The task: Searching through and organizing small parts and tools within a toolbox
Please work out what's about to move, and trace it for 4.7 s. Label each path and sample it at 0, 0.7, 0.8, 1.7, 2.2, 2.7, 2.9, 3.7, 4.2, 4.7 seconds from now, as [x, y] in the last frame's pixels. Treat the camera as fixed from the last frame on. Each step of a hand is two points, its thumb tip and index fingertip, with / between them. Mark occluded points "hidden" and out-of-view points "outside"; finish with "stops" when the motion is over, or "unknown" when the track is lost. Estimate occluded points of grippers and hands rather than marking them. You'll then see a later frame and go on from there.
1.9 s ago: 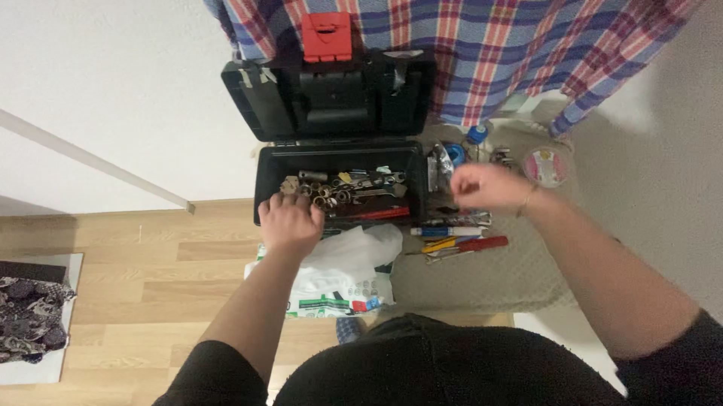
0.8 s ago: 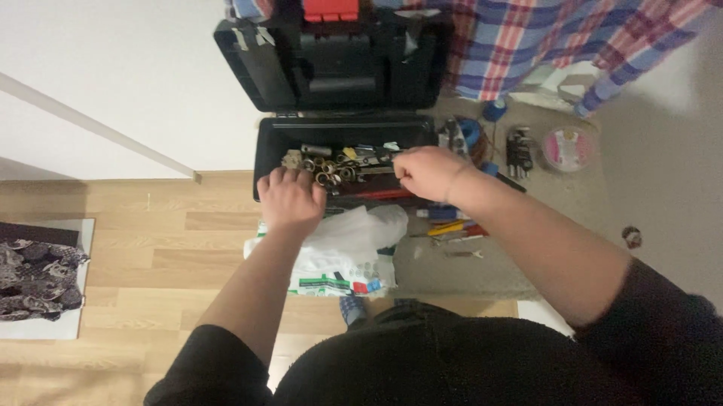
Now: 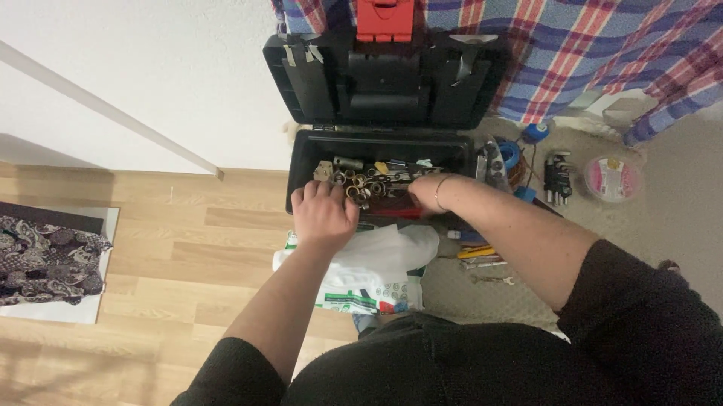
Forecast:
flat red saw blade: [395, 212] [427, 186] [439, 181] [490, 266] [493, 273] stops
flat red saw blade with lettering: hidden hidden hidden [416, 208] [416, 208] [416, 208] [393, 214] [432, 192] [497, 200] [498, 256]
left hand: [348, 199]/[334, 194] [348, 196]/[335, 191] [348, 195]/[334, 191] [347, 188]/[333, 177] [346, 189]/[333, 180] [348, 198]/[335, 185] [349, 199]/[336, 182] [350, 199]/[338, 191] [349, 193]/[334, 190] [346, 189]/[333, 184]
right hand: [423, 215]/[419, 203] [462, 191]/[461, 182] [474, 191]/[473, 179] [521, 275]/[518, 264] [504, 234]/[503, 229] [418, 213]/[414, 204] [417, 215]/[414, 206] [443, 195]/[449, 189] [515, 209]/[513, 207] [530, 267]/[530, 259]

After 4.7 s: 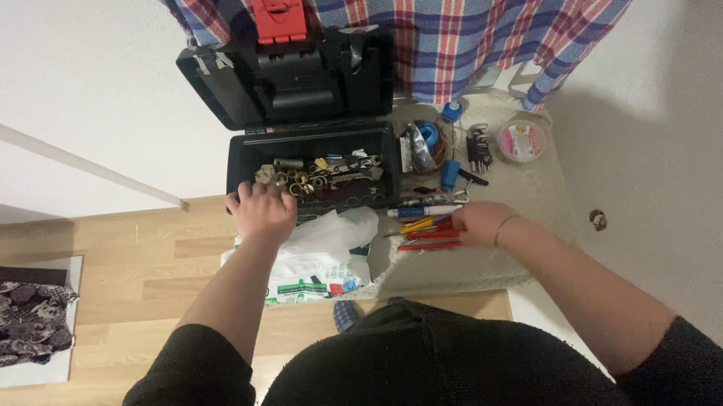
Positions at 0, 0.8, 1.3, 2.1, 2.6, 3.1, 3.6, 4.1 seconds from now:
medium open-end wrench: [357, 176] [357, 176] [347, 178] [333, 181] [333, 173] [343, 160] [438, 200] [428, 232]
right hand: [463, 240]/[464, 232] [424, 210]/[428, 209] [351, 182]/[350, 175] [354, 174]/[348, 173] [348, 179]/[349, 175] [353, 173]/[356, 170] [462, 212]/[466, 208] [457, 234]/[459, 231]

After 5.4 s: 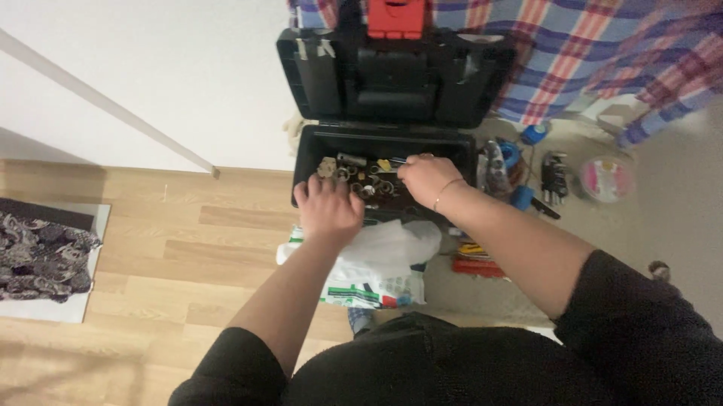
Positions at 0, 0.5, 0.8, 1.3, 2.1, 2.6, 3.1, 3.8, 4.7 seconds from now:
silver combination wrench: [389, 170] [401, 160] [401, 161] [398, 160] [486, 105] [510, 207] [490, 252] [489, 251] [497, 261]
right hand: [411, 180]/[408, 181] [399, 176]/[395, 175] [405, 176]/[406, 172] [401, 165]/[403, 163] [477, 122]/[490, 118] [524, 230]/[533, 224] [483, 263]/[484, 243] [490, 254]/[485, 239] [482, 181]/[485, 172]

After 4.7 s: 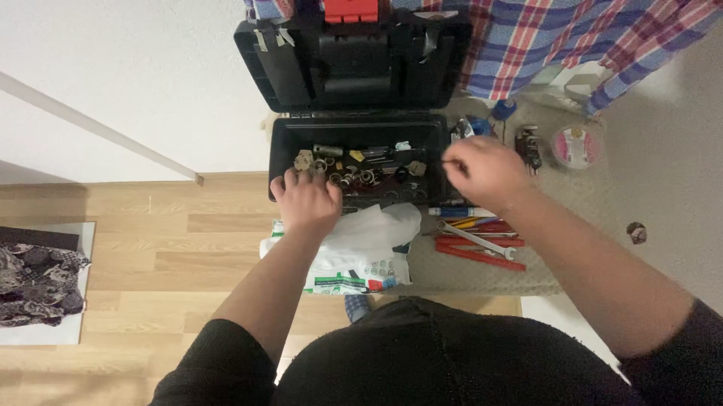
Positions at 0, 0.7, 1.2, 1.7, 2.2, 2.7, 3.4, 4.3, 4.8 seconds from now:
long open-end wrench: [382, 169] [382, 169] [374, 175] [375, 170] [410, 146] [506, 216] [476, 215] [477, 234] [477, 234]
left hand: [330, 183]/[317, 180] [330, 187]/[318, 185] [329, 188]/[316, 187] [328, 187]/[317, 186] [328, 184]/[318, 183] [327, 181]/[313, 177] [326, 179]/[312, 182] [325, 182]/[311, 176] [268, 174]/[267, 174]
right hand: [450, 163]/[453, 154] [414, 169]/[401, 155] [418, 174]/[417, 169] [412, 169]/[404, 171] [453, 159]/[450, 153] [546, 230]/[540, 223] [509, 223]/[509, 215] [497, 191]/[500, 179] [391, 164]/[385, 157]

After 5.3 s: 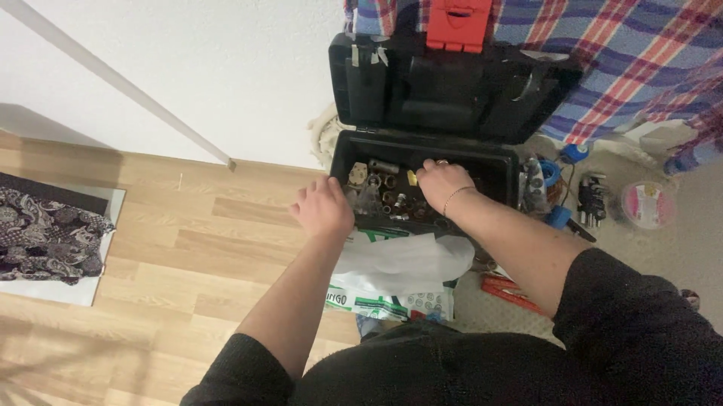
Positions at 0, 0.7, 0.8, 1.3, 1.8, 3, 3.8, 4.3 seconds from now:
clear-handled tester screwdriver: [444, 166] [459, 156] [468, 156] [565, 191] [537, 234] hidden hidden hidden
long steel socket: [383, 166] [383, 166] [383, 166] [383, 166] [383, 166] [383, 166] [387, 168] [473, 173]
right hand: [431, 184]/[427, 177] [459, 153]/[463, 139] [475, 150]/[477, 136] [613, 182]/[613, 174] [575, 241]/[573, 233] [515, 197]/[515, 186] [396, 171]/[405, 175] [457, 179]/[482, 156]

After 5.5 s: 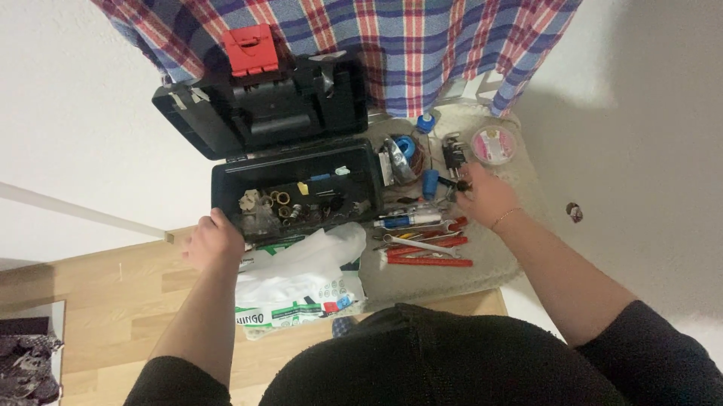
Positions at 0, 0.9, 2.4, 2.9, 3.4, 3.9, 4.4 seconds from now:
short chrome socket: hidden hidden [293, 198] [363, 167] [463, 200] [460, 206] [455, 206]
left hand: [216, 210]/[215, 224] [214, 209]/[215, 224] [226, 217]/[230, 228] [220, 215]/[221, 228] [213, 212]/[214, 226] stops
right hand: [461, 198]/[468, 170] [451, 201]/[457, 170] [302, 207]/[296, 198] [370, 174]/[365, 160] [464, 210]/[464, 196] [458, 216]/[465, 204] [464, 202]/[471, 193]

